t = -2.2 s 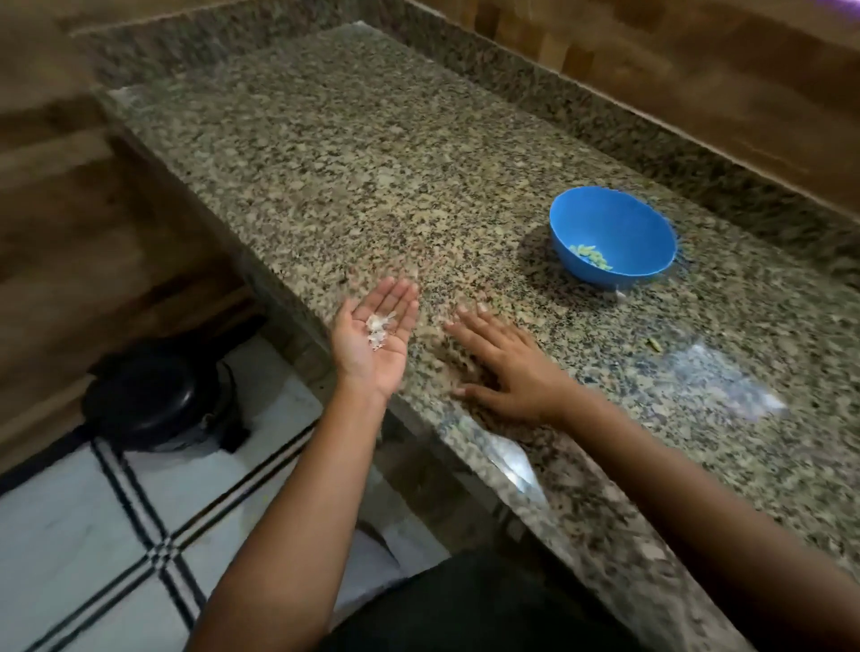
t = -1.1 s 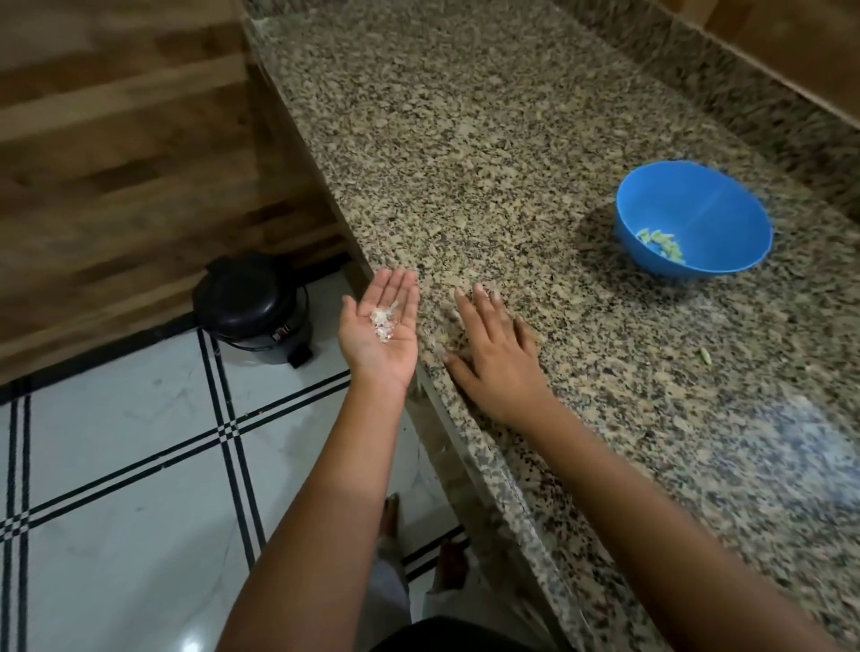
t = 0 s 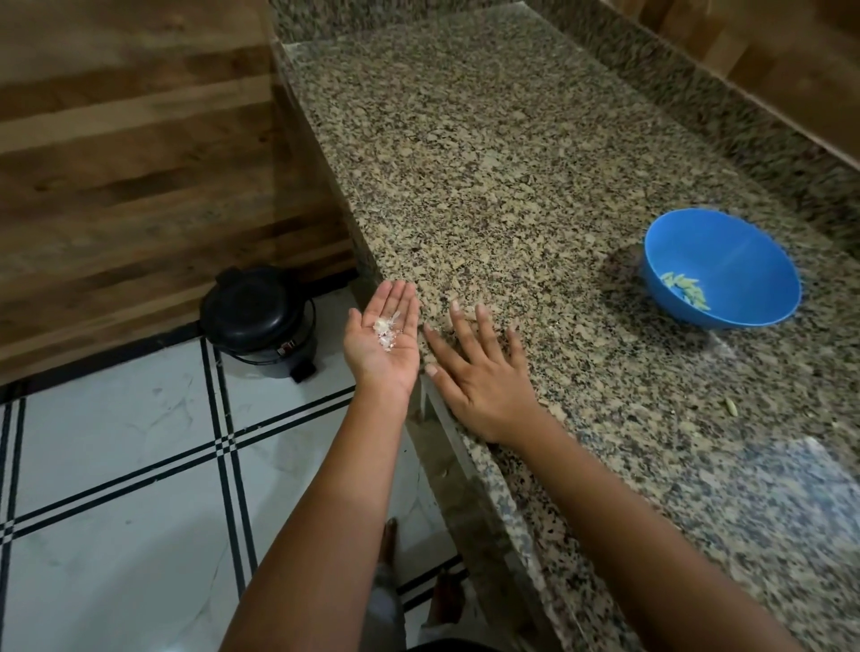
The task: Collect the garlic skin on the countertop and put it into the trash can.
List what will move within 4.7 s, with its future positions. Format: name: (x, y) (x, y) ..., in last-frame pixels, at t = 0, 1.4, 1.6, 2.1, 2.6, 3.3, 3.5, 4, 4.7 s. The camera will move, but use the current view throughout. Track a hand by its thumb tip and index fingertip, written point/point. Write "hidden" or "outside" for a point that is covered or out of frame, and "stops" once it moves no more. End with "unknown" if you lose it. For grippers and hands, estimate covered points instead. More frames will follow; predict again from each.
bunch of white garlic skins: (386, 332) (367, 310) (364, 305) (400, 312) (396, 316) (433, 323) (429, 324) (388, 326) (388, 324)
left hand: (361, 304)/(402, 281) (338, 289)/(374, 262) (339, 282)/(373, 258) (374, 284)/(415, 261) (373, 290)/(413, 266) (408, 293)/(452, 275) (407, 293)/(451, 276) (362, 297)/(404, 274) (362, 299)/(402, 274)
right hand: (428, 364)/(425, 319) (406, 307)/(413, 265) (394, 290)/(400, 256) (478, 316)/(519, 272) (460, 336)/(444, 320) (474, 300)/(469, 289) (535, 310)/(548, 289) (492, 280)/(477, 286) (450, 283)/(442, 271)

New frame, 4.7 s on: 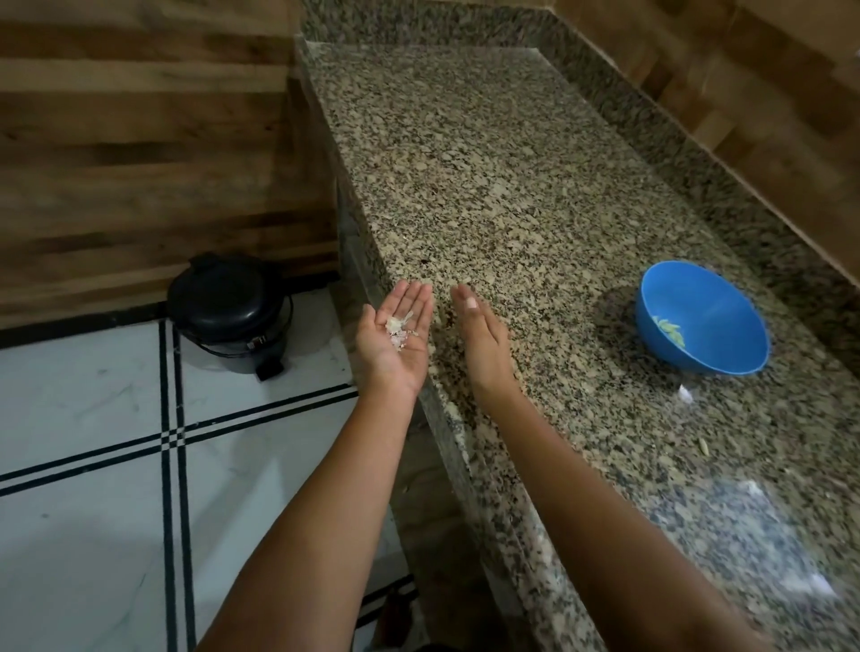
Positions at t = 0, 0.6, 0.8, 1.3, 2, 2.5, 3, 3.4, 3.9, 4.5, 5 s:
bunch of white garlic skins: (396, 331) (397, 333) (397, 332) (395, 331) (403, 330) (391, 332) (220, 274) (154, 230) (170, 243) hidden hidden
left hand: (373, 302)/(417, 283) (372, 303)/(417, 285) (374, 305)/(418, 286) (373, 305)/(416, 286) (379, 303)/(423, 286) (368, 304)/(409, 290) (208, 244)/(230, 246) (151, 206)/(170, 214) (153, 228)/(175, 227) (180, 203)/(195, 209) (299, 109)/(311, 116)
right hand: (465, 298)/(454, 286) (457, 350)/(451, 308) (437, 335)/(435, 300) (478, 344)/(462, 304) (459, 323)/(462, 308) (438, 300)/(434, 291) (248, 233)/(240, 227) (195, 197)/(188, 191) (203, 221)/(201, 224) (204, 210)/(201, 216) (336, 123)/(340, 119)

